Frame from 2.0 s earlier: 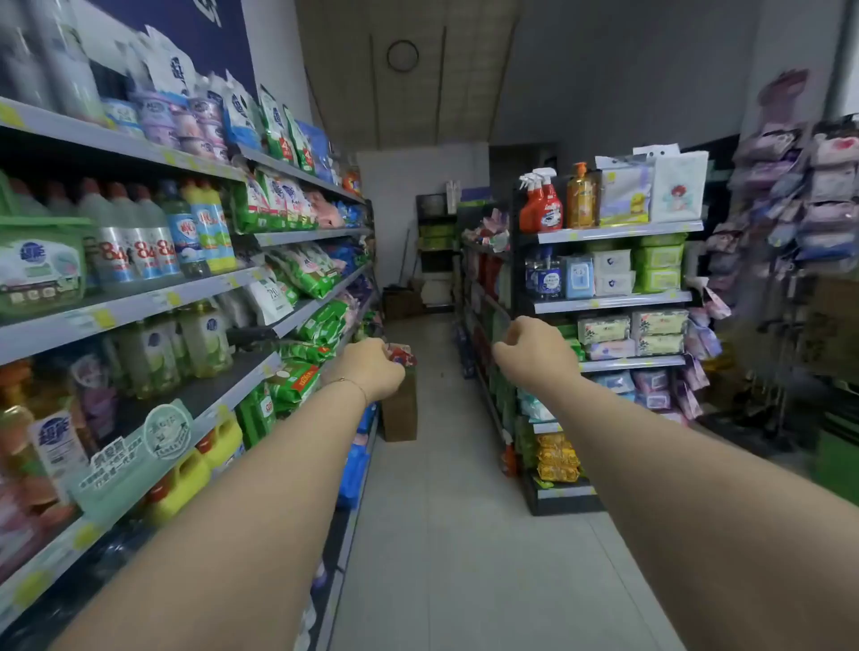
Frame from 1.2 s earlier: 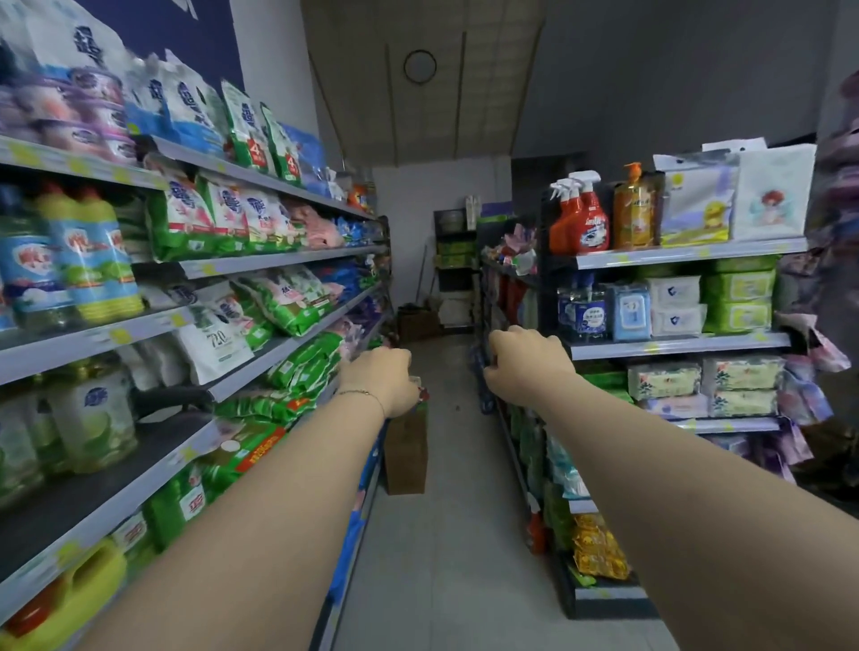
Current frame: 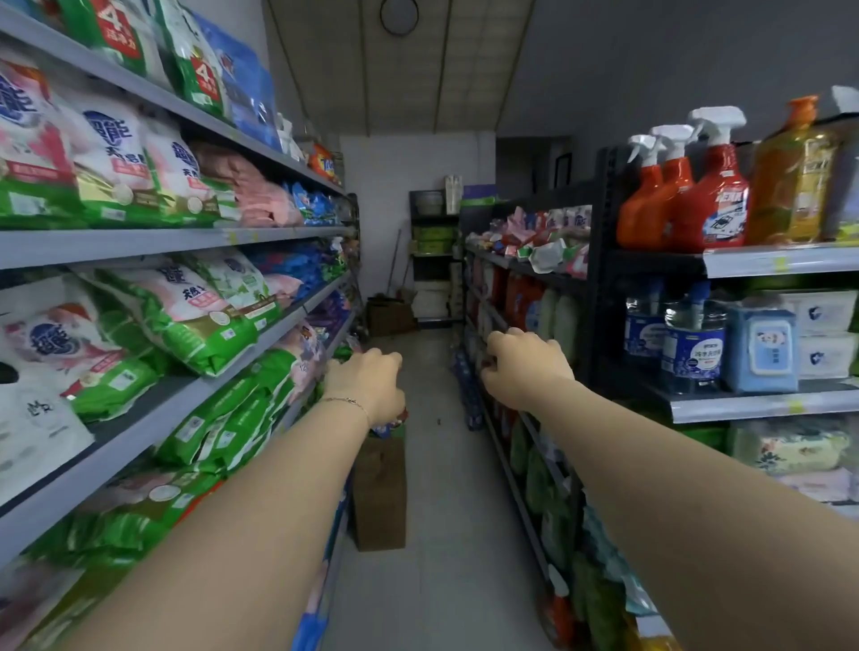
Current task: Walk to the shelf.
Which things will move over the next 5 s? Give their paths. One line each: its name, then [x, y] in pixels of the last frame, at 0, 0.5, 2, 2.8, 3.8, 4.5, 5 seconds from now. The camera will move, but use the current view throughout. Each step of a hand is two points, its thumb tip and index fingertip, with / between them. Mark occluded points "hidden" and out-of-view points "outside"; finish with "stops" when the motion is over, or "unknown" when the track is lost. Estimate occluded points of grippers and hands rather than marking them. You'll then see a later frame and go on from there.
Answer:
left hand: [398, 387]/[396, 369] [431, 333]/[430, 319] [437, 279]/[437, 272] [443, 265]/[442, 260] [425, 259]/[425, 256] [437, 250]/[437, 246] [438, 253]/[438, 250]
right hand: [484, 365]/[492, 349] [490, 315]/[495, 308] [450, 270]/[453, 264] [459, 258]/[462, 255] [435, 250]/[437, 247] [447, 245]/[449, 243] [450, 247]/[452, 246]

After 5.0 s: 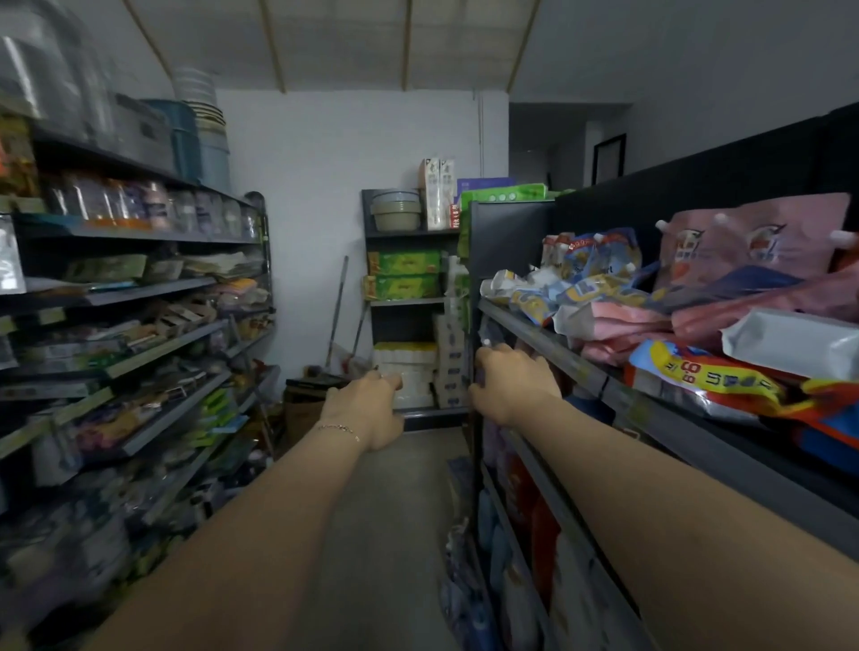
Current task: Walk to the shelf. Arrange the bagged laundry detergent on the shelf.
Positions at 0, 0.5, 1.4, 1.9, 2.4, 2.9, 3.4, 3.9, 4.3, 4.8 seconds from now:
white Comfort spout pouch: hidden hidden hidden hidden [503, 275] [503, 273] [515, 274] [517, 271] [518, 262] [509, 270]
white Comfort spout pouch: hidden hidden [483, 288] [483, 288] [483, 288] [496, 293] [504, 297] [501, 297] stops
left hand: [402, 412]/[401, 383] [404, 325]/[405, 308] [437, 299]/[437, 289] [466, 277]/[468, 268] [492, 270]/[497, 267] [507, 285]/[509, 284] [515, 285]/[513, 284] [515, 280]/[517, 289] [514, 276]/[515, 286] [509, 281]/[508, 285]
right hand: [474, 380]/[483, 367] [446, 306]/[452, 301] [461, 282]/[468, 279] [479, 269]/[484, 267] [509, 260]/[516, 261] [514, 272]/[520, 271] [518, 280]/[532, 275] [531, 270]/[534, 269] [532, 263]/[537, 258] [521, 276]/[527, 269]

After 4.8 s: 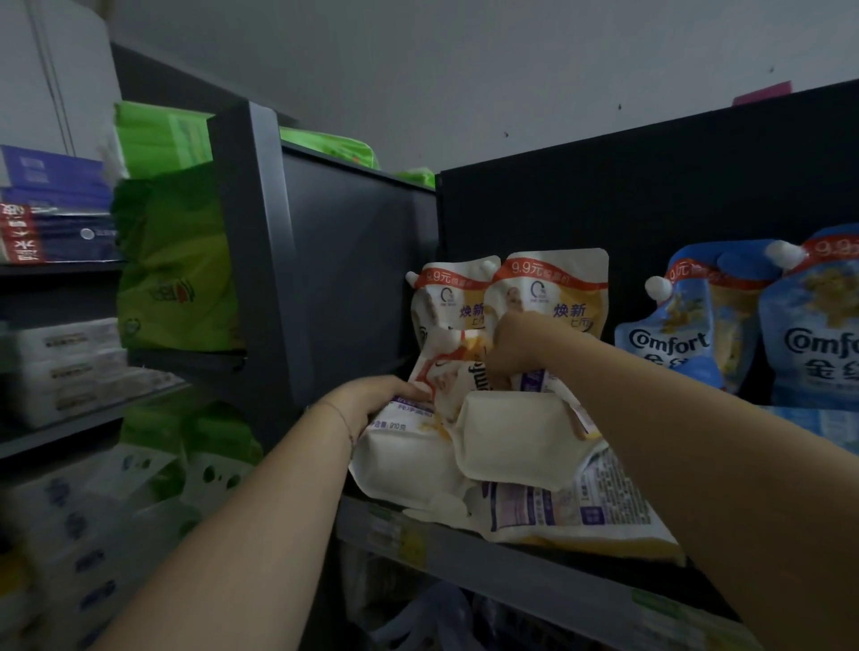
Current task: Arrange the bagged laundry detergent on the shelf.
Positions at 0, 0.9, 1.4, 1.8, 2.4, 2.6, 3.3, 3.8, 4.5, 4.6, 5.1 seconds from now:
white Comfort spout pouch: [466, 370] [477, 351] [516, 324] [516, 321] [509, 329] [514, 331] [547, 369] stops
white Comfort spout pouch: [407, 446] [408, 446] [415, 376] [444, 352] [419, 351] [418, 350] [414, 365] [403, 372] [440, 317] stops
white Comfort spout pouch: [523, 436] [523, 436] [523, 436] [523, 436] [523, 436] [523, 436] [526, 450] [522, 439] [537, 380] [540, 369] [502, 316]
left hand: [431, 400]/[429, 413] [427, 401]/[429, 399] [434, 365]/[416, 332] [460, 368]/[424, 333] [439, 373]/[397, 341] [447, 380]/[398, 351] [445, 396]/[443, 413] [442, 420]/[451, 423] [486, 451]/[498, 452] [505, 447]/[502, 447] [500, 392]/[465, 345]
right hand: [491, 380]/[506, 355] [472, 307]/[484, 300] [534, 273]/[547, 278] [545, 269]/[553, 279] [545, 304]/[549, 307] [554, 313]/[568, 309] [445, 497]/[441, 394] [470, 466]/[449, 406] [553, 271]/[537, 286] [572, 242]/[550, 249] [542, 171]/[529, 172]

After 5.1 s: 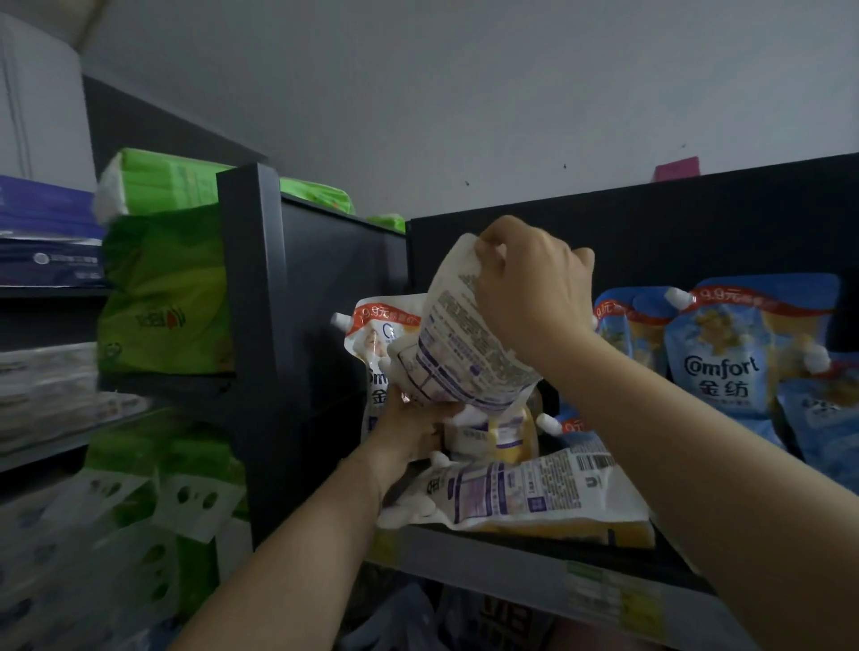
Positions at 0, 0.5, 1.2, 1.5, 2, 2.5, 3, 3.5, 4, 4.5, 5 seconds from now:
white Comfort spout pouch: [463, 342] [421, 371] [394, 401] [369, 387] [364, 395] [384, 385] [381, 386] [379, 385] [381, 399] stops
white Comfort spout pouch: [526, 493] [526, 493] [526, 493] [486, 504] [539, 490] [521, 432] [481, 409] [469, 410] [469, 391] [463, 404] [463, 404]
blue Comfort spout pouch: [745, 434] [745, 434] [745, 434] [745, 434] [745, 434] [745, 434] [745, 434] [745, 434] [745, 434] [745, 434] [799, 442]
left hand: [462, 408]/[432, 369] [368, 327]/[358, 316] [367, 351]/[365, 293] [439, 424]/[453, 383] [424, 417]/[427, 390] [465, 411]/[464, 372] [448, 384]/[448, 371] [456, 471]/[424, 380] [490, 491]/[496, 463] [582, 445]/[579, 424] [606, 442]/[588, 418]
right hand: [492, 233]/[483, 233] [458, 355]/[480, 355] [389, 429]/[412, 411] [410, 525]/[444, 487] [468, 470]/[476, 471] [523, 335]/[504, 344] [523, 339]/[516, 321] [461, 356]/[481, 328] [496, 363]/[490, 350] [584, 411]/[602, 406] [590, 450]/[604, 413]

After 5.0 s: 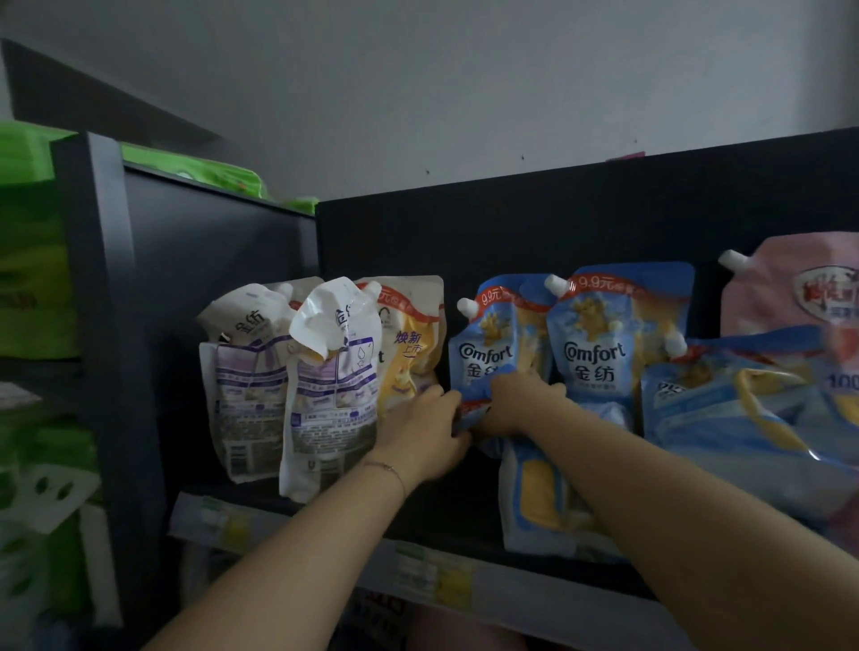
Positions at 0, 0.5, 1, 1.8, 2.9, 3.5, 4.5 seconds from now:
blue Comfort spout pouch: [564, 419] [550, 414] [518, 358] [487, 366] [460, 370] [494, 308] [494, 308]
blue Comfort spout pouch: [553, 503] [553, 503] [553, 503] [553, 503] [553, 503] [689, 533] [572, 487]
left hand: [472, 424]/[460, 402] [459, 397]/[454, 402] [517, 391]/[494, 395] [502, 384]/[469, 368] [465, 384]/[448, 363] [725, 579]/[675, 490] [508, 427]/[514, 440]
right hand: [463, 433]/[488, 397] [505, 400]/[510, 400] [545, 328]/[540, 353] [531, 373]/[513, 367] [487, 385]/[511, 384] [591, 417]/[613, 418] [598, 417]/[644, 439]

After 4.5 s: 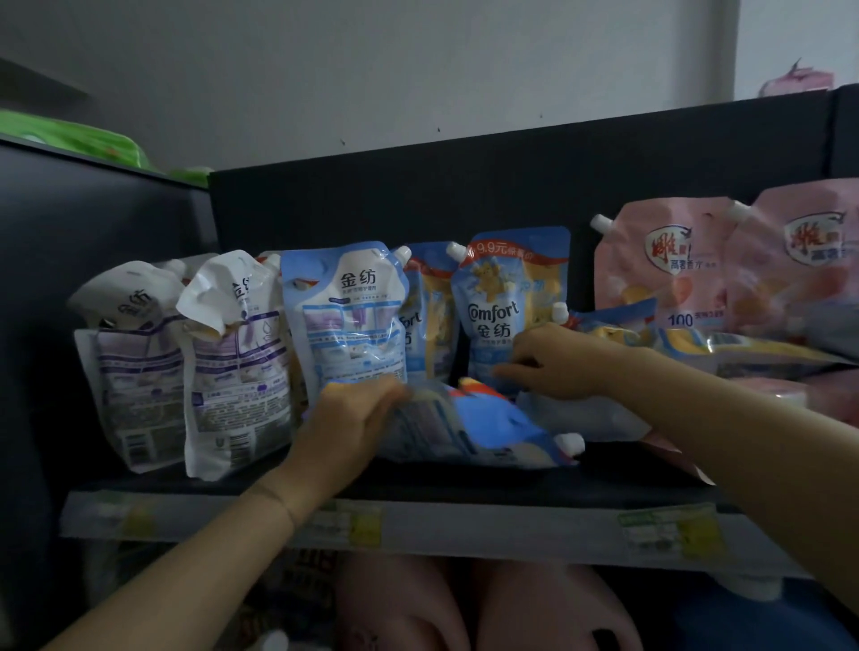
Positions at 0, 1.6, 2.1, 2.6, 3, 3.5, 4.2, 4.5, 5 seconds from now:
blue Comfort spout pouch: [463, 427] [343, 358] stops
blue Comfort spout pouch: [597, 383] [582, 387] [572, 387] [556, 374] [500, 343] [472, 338] stops
blue Comfort spout pouch: [745, 353] [745, 353] [745, 353] [745, 353] [745, 353] [745, 353] [703, 354] [809, 353] [817, 353]
left hand: [404, 381]/[413, 393] [502, 361]/[486, 371] [529, 353]/[518, 368] [540, 342]/[530, 340] [483, 324]/[449, 288] [477, 373]/[482, 343] [668, 365]/[650, 346] [751, 365]/[727, 356] [740, 360]/[736, 337]
right hand: [490, 367]/[530, 382] [511, 354]/[513, 344] [563, 401]/[573, 412] [548, 410]/[549, 389] [539, 442]/[519, 379] [500, 390]/[495, 358] [696, 341]/[704, 345] [785, 361]/[777, 336] [796, 342]/[776, 331]

